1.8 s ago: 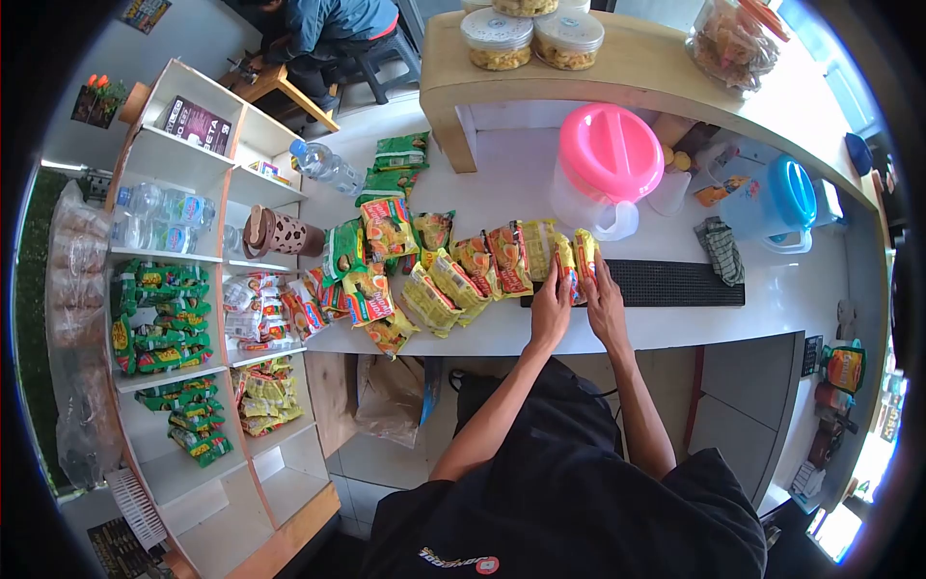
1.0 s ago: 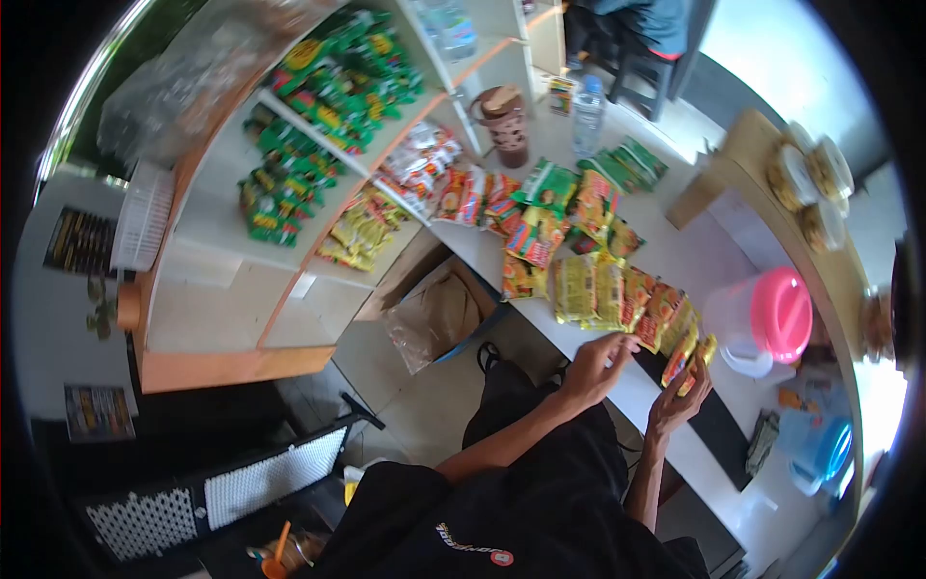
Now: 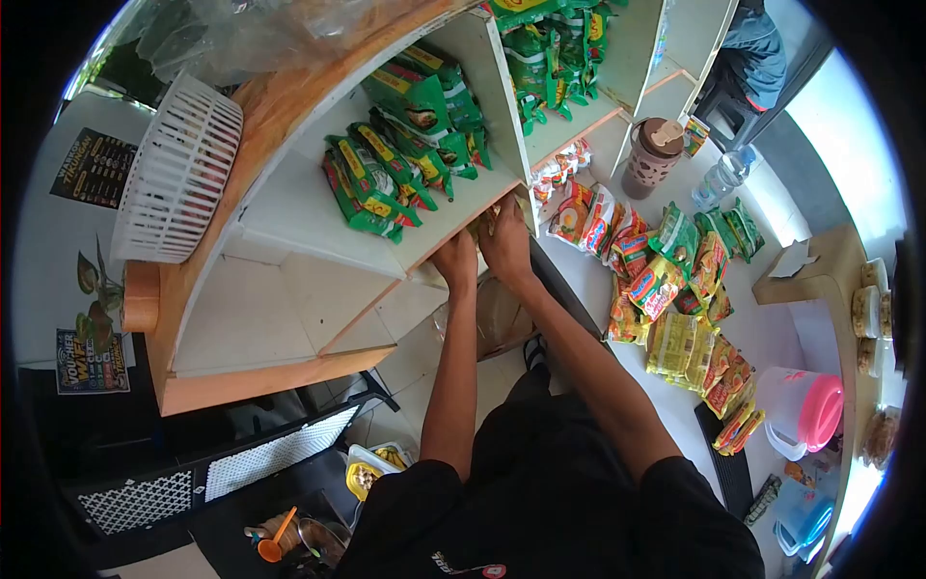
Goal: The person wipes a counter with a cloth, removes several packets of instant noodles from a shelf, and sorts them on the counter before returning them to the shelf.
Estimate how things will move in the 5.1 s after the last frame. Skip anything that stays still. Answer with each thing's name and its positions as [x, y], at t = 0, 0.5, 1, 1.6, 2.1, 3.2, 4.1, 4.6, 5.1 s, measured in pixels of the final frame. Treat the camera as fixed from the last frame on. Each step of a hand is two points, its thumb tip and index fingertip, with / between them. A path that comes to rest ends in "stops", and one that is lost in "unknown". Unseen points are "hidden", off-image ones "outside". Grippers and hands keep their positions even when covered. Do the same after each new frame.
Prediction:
pair of yellow noodle packets: hidden hidden hidden hidden [501, 219] [555, 270] [752, 486] [755, 458] [750, 453]
left hand: [461, 214]/[443, 201] [450, 205]/[437, 199] [464, 205]/[455, 197] [475, 199]/[469, 192] [502, 229]/[474, 210] [568, 322]/[539, 286] [729, 511]/[761, 491] [747, 492]/[768, 452] [741, 485]/[758, 453]
right hand: [484, 223]/[503, 187] [477, 211]/[472, 195] [460, 204]/[460, 190] [471, 203]/[475, 188] [493, 230]/[508, 195] [553, 313]/[577, 266] [737, 491]/[753, 490] [743, 464]/[759, 465] [731, 466]/[757, 462]

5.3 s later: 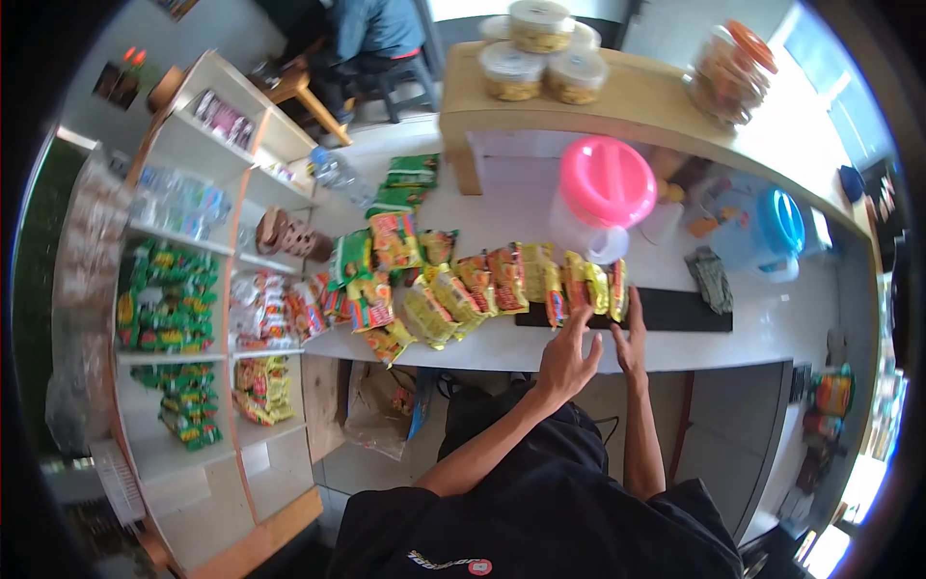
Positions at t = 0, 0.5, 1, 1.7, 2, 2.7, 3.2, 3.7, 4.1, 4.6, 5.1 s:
pair of orange-yellow noodle packets: hidden hidden hidden hidden hidden [311, 379] [449, 286] [479, 263] [483, 264] [468, 274] [468, 274]
left hand: [600, 335]/[589, 306] [379, 364]/[388, 356] [255, 418]/[240, 425] [247, 398]/[245, 400] [243, 404]/[247, 404] [301, 395]/[299, 387] [446, 308]/[429, 288] [491, 280]/[467, 256] [490, 284]/[456, 261] [434, 303]/[404, 286] [329, 355]/[320, 347]
right hand: [612, 324]/[632, 288] [559, 332]/[566, 313] [288, 396]/[286, 385] [241, 391]/[242, 380] [240, 399]/[241, 389] [303, 387]/[299, 365] [454, 303]/[458, 276] [510, 269]/[512, 255] [513, 271]/[516, 260] [456, 274]/[447, 258] [354, 332]/[343, 325]

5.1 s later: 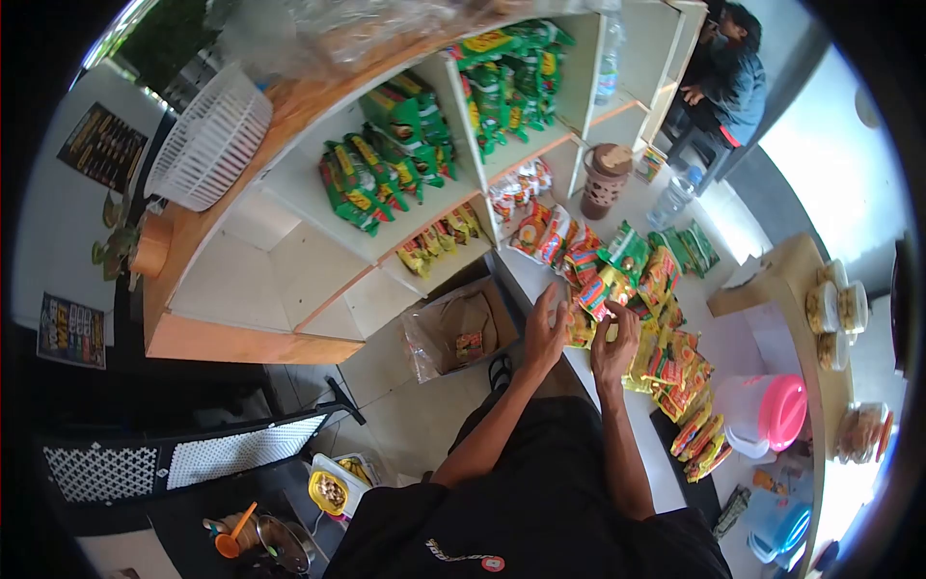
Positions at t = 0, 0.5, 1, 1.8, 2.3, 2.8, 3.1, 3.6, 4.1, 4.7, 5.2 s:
pair of yellow red-striped noodle packets: hidden hidden hidden hidden [433, 272] [431, 272] [470, 288] [650, 313] [670, 325] stops
left hand: [564, 302]/[553, 283] [399, 260]/[376, 239] [427, 275]/[406, 255] [421, 263]/[407, 254] [426, 273]/[420, 272] [434, 279]/[420, 274] [480, 305]/[460, 295] [649, 340]/[637, 310] [673, 339]/[666, 312] [657, 337]/[650, 320] [470, 277]/[474, 268]
right hand: [609, 317]/[610, 304] [451, 257]/[450, 240] [425, 255]/[425, 247] [425, 259]/[430, 251] [445, 269]/[447, 266] [438, 266]/[446, 259] [488, 287]/[491, 274] [662, 340]/[671, 325] [679, 345]/[685, 340] [689, 349]/[698, 344] [548, 300]/[550, 281]

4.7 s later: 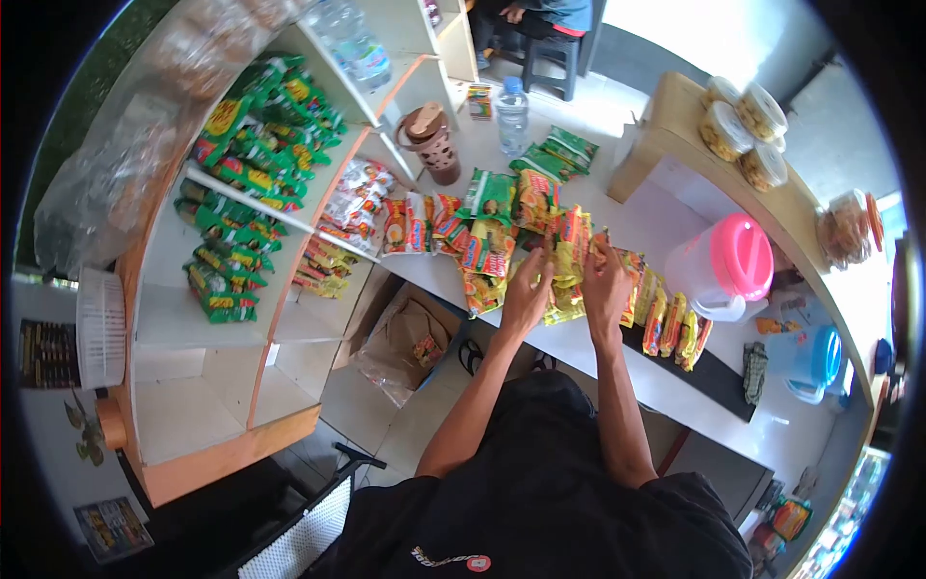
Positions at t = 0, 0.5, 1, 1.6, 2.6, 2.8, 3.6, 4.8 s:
pair of yellow noodle packets with red labels: hidden hidden hidden hidden [626, 283] [652, 274] [644, 271] [640, 272]
left hand: [550, 262]/[541, 248] [354, 306]/[358, 294] [304, 291]/[310, 289] [305, 286]/[311, 285] [631, 309]/[613, 271] [665, 297]/[652, 270] [645, 294]/[636, 268] [534, 325]/[540, 316]
right hand: [593, 254]/[600, 244] [417, 290]/[410, 273] [314, 282]/[322, 276] [317, 283]/[323, 272] [646, 309]/[664, 284] [670, 296]/[684, 280] [652, 292]/[673, 276] [627, 282]/[637, 262]

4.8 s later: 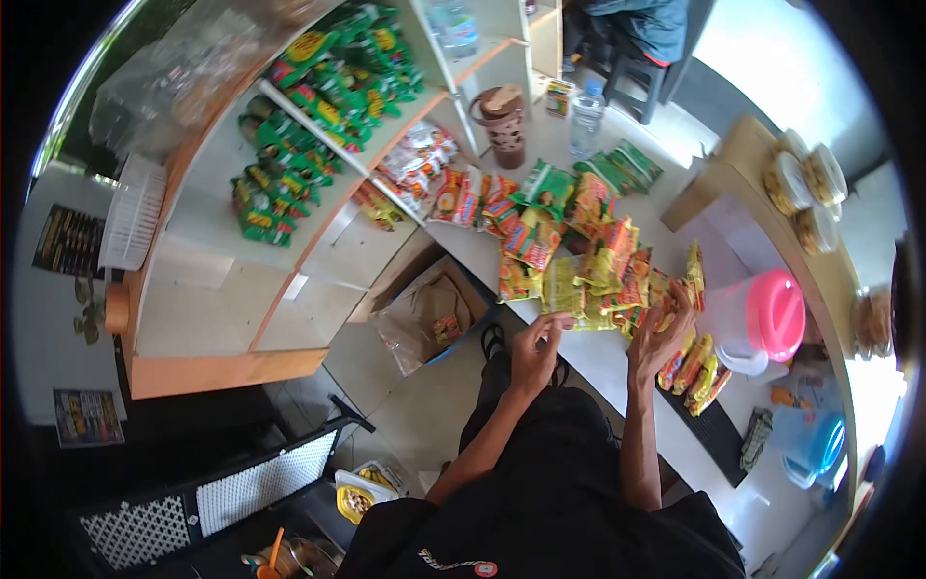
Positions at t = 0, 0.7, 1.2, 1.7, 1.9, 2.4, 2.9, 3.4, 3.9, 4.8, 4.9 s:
pair of yellow red-striped noodle packets: [609, 253] [609, 253] [609, 253] [609, 253] [609, 253] [609, 253] [609, 253] [609, 253] [609, 253] [626, 251] [632, 250]
pair of red-edged yellow noodle packets: [378, 207] [378, 207] [379, 216] [380, 225] [379, 229] [560, 277] [731, 425] [739, 399] [732, 403] [734, 413] [734, 413]
left hand: [560, 321]/[568, 315] [372, 242]/[376, 235] [363, 217]/[367, 216] [363, 221]/[364, 223] [377, 243]/[372, 240] [544, 297]/[525, 269] [710, 437]/[715, 395] [729, 409]/[733, 382] [680, 396]/[680, 389] [623, 269]/[604, 241] [629, 267]/[609, 238]
right hand: [660, 303]/[675, 287] [390, 249]/[396, 216] [368, 213]/[378, 204] [369, 228]/[380, 208] [384, 246]/[395, 220] [561, 304]/[580, 275] [716, 441]/[739, 434] [736, 411]/[742, 408] [736, 415]/[733, 409] [694, 408]/[715, 406] [672, 386]/[693, 374]

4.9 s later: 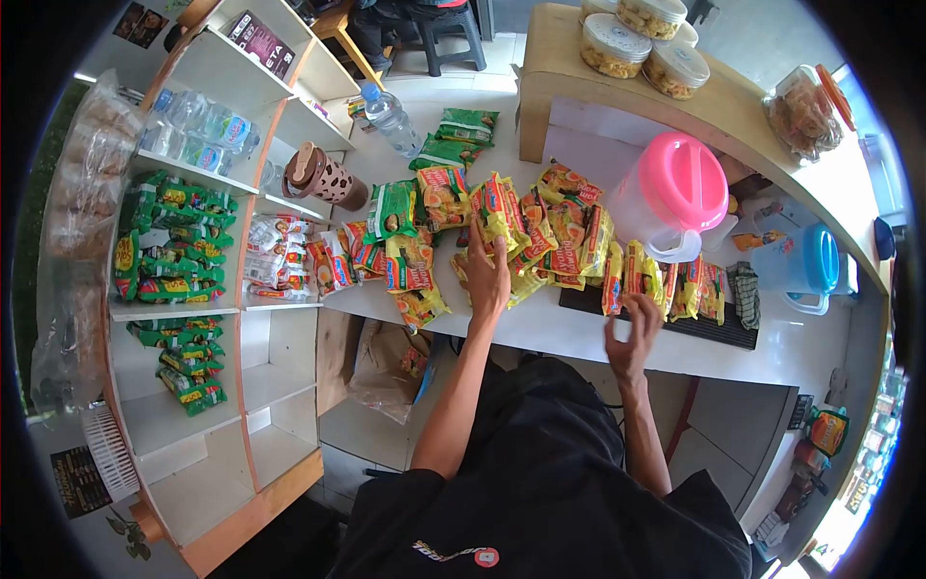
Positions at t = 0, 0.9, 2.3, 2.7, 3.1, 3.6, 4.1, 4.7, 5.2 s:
pair of orange-yellow noodle packets: [537, 224] [557, 183] [542, 189] [542, 189] [542, 189] hidden hidden hidden hidden
pair of yellow red-striped noodle packets: [499, 214] [510, 167] [505, 174] stops
pair of yellow noodle packets with red labels: [595, 239] [613, 223] [607, 228] stops
heap of pale yellow noodle packets: [517, 279] [525, 229] [510, 238] stops
orange-red noodle packets: [564, 240] [583, 208] [573, 215] stops
stack of colourful and yellow noodle packets: [412, 276] [412, 276] [412, 276] [411, 275] [437, 268] [443, 260] [437, 251] stops
left hand: [499, 236]/[471, 218] [526, 189]/[492, 175] [449, 309]/[461, 300] [400, 306]/[395, 302] [431, 292]/[427, 288] [436, 291]/[431, 286] [269, 276]/[253, 288] [243, 270]/[250, 270] [269, 263]/[267, 267]
right hand: [614, 316]/[627, 296] [542, 254]/[533, 216] [680, 249]/[706, 241] [676, 247]/[699, 240] [664, 270]/[715, 271] [507, 293]/[501, 271] [283, 261]/[280, 233] [264, 247]/[262, 231] [269, 257]/[268, 236]

